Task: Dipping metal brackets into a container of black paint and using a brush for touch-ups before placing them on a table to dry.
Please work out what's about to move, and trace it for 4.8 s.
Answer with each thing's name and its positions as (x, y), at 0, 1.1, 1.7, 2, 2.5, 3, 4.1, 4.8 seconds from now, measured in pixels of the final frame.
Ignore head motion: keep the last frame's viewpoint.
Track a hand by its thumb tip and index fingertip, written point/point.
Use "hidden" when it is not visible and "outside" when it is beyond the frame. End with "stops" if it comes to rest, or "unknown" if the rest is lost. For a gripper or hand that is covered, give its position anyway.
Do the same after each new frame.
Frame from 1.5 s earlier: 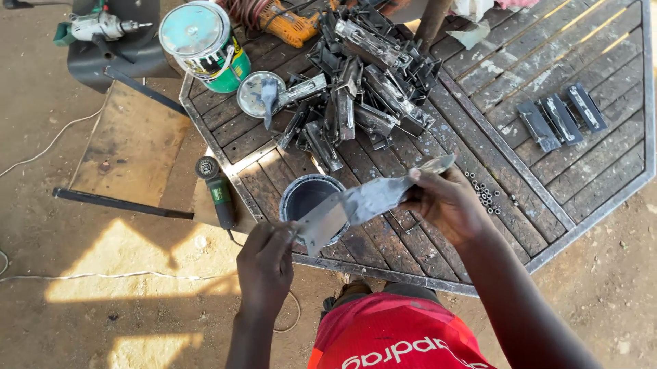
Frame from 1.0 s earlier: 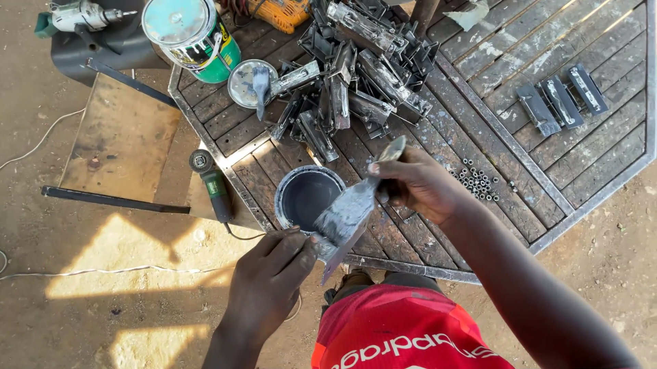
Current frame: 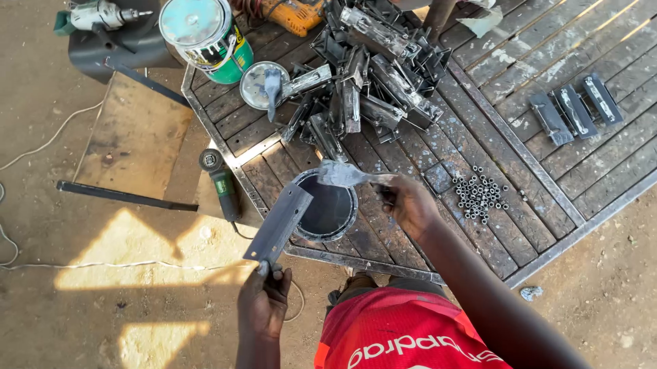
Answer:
paint-covered paintbrush: (355, 177) (335, 181) stops
grey metal angle bracket: (279, 223) (288, 227) (289, 227) (296, 220) (300, 181) (294, 148) (311, 138) (341, 195)
metal clamp plate with two bolts: (439, 178) (439, 178) (439, 178) (435, 174) (394, 158) (343, 158) (321, 145) (321, 189)
left hand: (264, 265)/(267, 264) (295, 273)/(295, 267) (300, 270)/(301, 271) (308, 264)/(307, 265) (312, 225)/(310, 229) (307, 196)/(305, 200) (312, 190)/(313, 195) (311, 203)/(319, 204)
right hand: (391, 184)/(384, 179) (358, 201)/(355, 200) (419, 202)/(418, 208) (435, 193)/(437, 192) (397, 168)/(388, 164) (354, 152)/(338, 158) (349, 169)/(342, 158) (334, 174)/(324, 168)

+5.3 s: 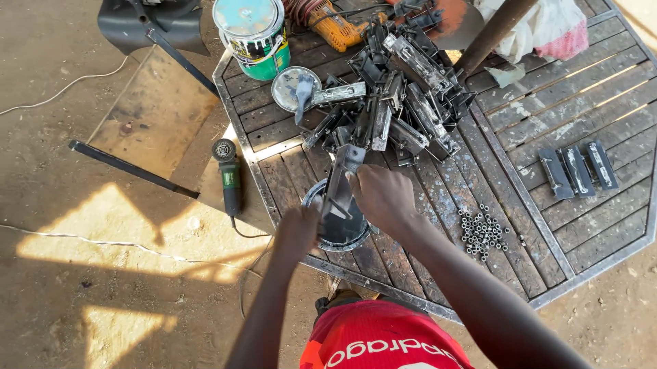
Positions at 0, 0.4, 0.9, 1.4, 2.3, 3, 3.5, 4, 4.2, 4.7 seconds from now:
paint-covered paintbrush: (364, 189) (364, 189) (364, 189) (364, 189) (360, 191) (337, 208) (375, 203) (363, 210) (361, 210) (352, 206)
grey metal angle bracket: (340, 182) (321, 201) (322, 223) (303, 218) (268, 233) (265, 224) (295, 212) (310, 206) stops
metal clamp plate with two bolts: (337, 203) (325, 195) (326, 217) (299, 215) (265, 234) (262, 222) (291, 206) hidden hidden hidden
left hand: (324, 207)/(325, 231) (323, 199)/(345, 217) (330, 227)/(335, 240) (319, 243)/(289, 245) (284, 242)/(242, 254) (282, 228)/(245, 241) (297, 211)/(265, 214) (303, 200)/(281, 195) (323, 201)/(285, 199) (313, 197)/(284, 191)
right hand: (350, 178)/(360, 185) (322, 217)/(334, 223) (327, 235)/(330, 232) (360, 222)/(376, 208) (364, 191)/(368, 182) (343, 210)/(339, 201) (398, 205)/(397, 204) (379, 222)/(381, 218) (374, 223)/(379, 217) (365, 222)/(371, 217)

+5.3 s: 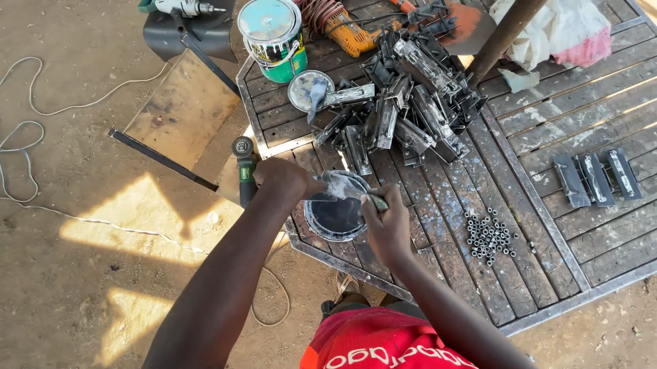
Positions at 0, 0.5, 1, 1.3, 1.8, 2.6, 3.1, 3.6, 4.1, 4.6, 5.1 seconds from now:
paint-covered paintbrush: (354, 192) (432, 175) (430, 206) (440, 202) (456, 213) (510, 216) (514, 232) (510, 230) (409, 196) (359, 191) (356, 192)
grey metal angle bracket: (319, 191) (334, 179) (364, 186) (368, 187) (375, 194) (390, 206) (391, 202) (392, 200) (333, 228) (310, 240) (309, 230)
metal clamp plate with two bolts: hidden (332, 175) (362, 183) (368, 184) (375, 191) (392, 201) (393, 197) (394, 196) (333, 225) (309, 236) (307, 231)
left hand: (337, 187)/(287, 176) (341, 203)/(297, 179) (368, 216)/(335, 189) (375, 220)/(341, 184) (381, 226)/(341, 190) (400, 239)/(362, 214) (397, 231)/(362, 207) (397, 231)/(367, 210) (344, 253)/(308, 238) (322, 267)/(282, 249) (318, 256)/(280, 241)
right hand: (362, 202)/(369, 200) (471, 177)/(458, 180) (478, 181)/(460, 201) (487, 181)/(463, 198) (506, 190)/(487, 206) (555, 234)/(542, 224) (551, 241)/(533, 226) (547, 248)/(533, 236) (434, 217)/(437, 208) (370, 217)/(367, 200) (405, 239)/(408, 231)

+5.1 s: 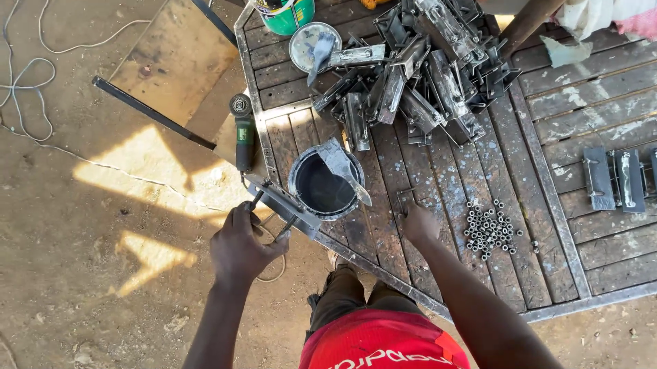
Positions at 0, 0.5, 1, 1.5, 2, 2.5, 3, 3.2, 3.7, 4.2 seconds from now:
grey metal angle bracket: (284, 205) (321, 217) (390, 219) (395, 216) (398, 206) (413, 198) (436, 203) (460, 204) (519, 198) outside
metal clamp plate with two bolts: (281, 206) (318, 227) (384, 237) (389, 235) (392, 227) (403, 215) (434, 209) (458, 209) (515, 201) outside
metal clamp plate with two bolts: (407, 202) (436, 197) (456, 223) (453, 225) (450, 221) (443, 209) (451, 204) (461, 200) (519, 199) outside
left hand: (290, 233)/(252, 213) (288, 229)/(332, 257) (357, 226)/(399, 264) (363, 225)/(407, 267) (369, 215)/(405, 257) (389, 205)/(419, 248) (396, 207)/(425, 243) (435, 192)/(452, 235) (491, 172)/(502, 236) (478, 173)/(482, 190)
right hand: (398, 220)/(403, 211) (447, 210)/(439, 199) (475, 228)/(462, 216) (472, 234)/(457, 223) (470, 230)/(460, 216) (470, 234)/(459, 216) (468, 234)/(476, 188) (485, 226)/(487, 196) (551, 223)/(552, 194) outside

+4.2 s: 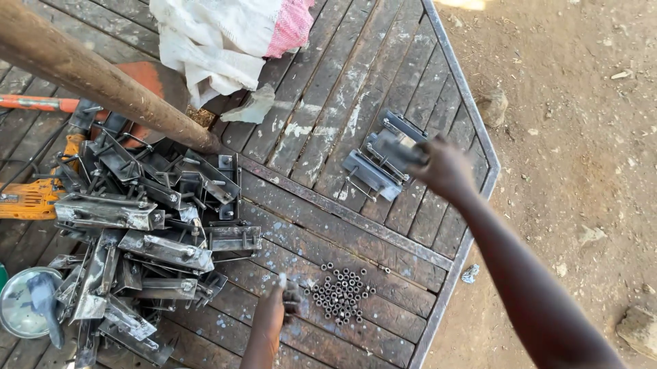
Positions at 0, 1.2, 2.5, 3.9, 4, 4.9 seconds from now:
grey metal angle bracket: (402, 150) (422, 124) stops
metal clamp plate with two bolts: (398, 155) (432, 113) stops
metal clamp plate with two bolts: (401, 147) (408, 133) stops
metal angle bracket with white patches: (166, 251) (163, 252) outside outside outside outside
dark metal clamp plate with bolts: hidden hidden outside hidden hidden (248, 360)
left hand: (281, 281)/(299, 289) (254, 325)/(265, 333) outside outside outside outside
right hand: (404, 168)/(413, 157) (167, 275)/(152, 231) outside/(249, 353) (252, 346)/(260, 340) (251, 350)/(260, 345) outside

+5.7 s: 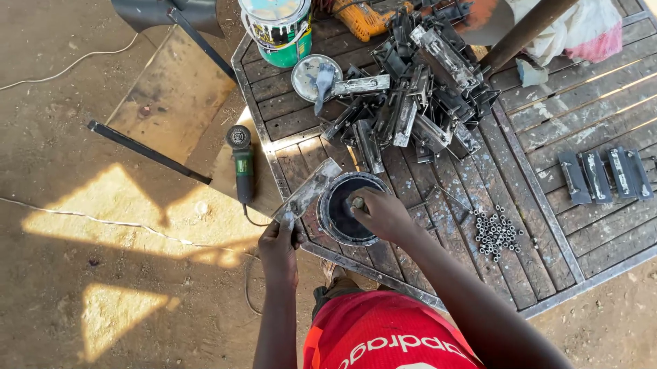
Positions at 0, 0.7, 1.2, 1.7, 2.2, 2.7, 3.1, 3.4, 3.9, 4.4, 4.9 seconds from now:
paint-covered paintbrush: (357, 205) (395, 202) (402, 201) (390, 198) (407, 197) (413, 196) (373, 200) (422, 187) (388, 185) (396, 183) (403, 190)
metal angle bracket with white patches: (308, 193) (323, 202) (328, 207) (333, 214) (334, 216) (335, 211) (339, 211) (338, 210) (360, 208) (360, 203) (363, 210)
left hand: (288, 217)/(294, 220) (295, 221)/(305, 223) (300, 227)/(313, 237) (302, 231)/(314, 231) (299, 232)/(310, 235) (303, 228)/(313, 231) (313, 224)/(325, 225) (312, 232)/(322, 240) (335, 224)/(337, 239) (331, 218)/(333, 231) (338, 220)/(335, 237)
right hand: (355, 206)/(351, 194) (402, 200)/(402, 201) (417, 198)/(411, 198) (406, 197)/(402, 198) (418, 194)/(414, 196) (425, 193)/(421, 197) (386, 198)/(382, 197) (435, 186)/(431, 185) (399, 178)/(397, 180) (412, 177)/(410, 181) (397, 192)/(399, 188)

